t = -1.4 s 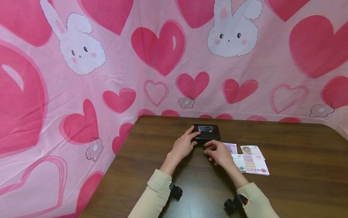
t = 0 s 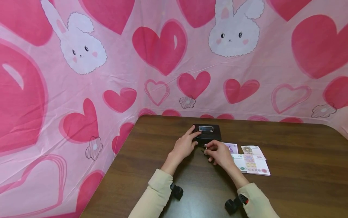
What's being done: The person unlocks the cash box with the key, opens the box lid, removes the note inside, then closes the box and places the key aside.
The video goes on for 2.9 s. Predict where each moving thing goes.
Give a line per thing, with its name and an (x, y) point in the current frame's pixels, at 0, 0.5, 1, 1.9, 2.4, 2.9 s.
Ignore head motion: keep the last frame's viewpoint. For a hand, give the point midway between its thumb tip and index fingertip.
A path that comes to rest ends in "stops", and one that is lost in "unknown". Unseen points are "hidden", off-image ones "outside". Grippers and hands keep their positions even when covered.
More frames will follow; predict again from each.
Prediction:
small silver keys on a ring: (206, 150) (201, 150) (205, 154) (201, 171) (201, 175) (203, 175)
right hand: (206, 150) (202, 152) (205, 153) (200, 171) (203, 178) (207, 165)

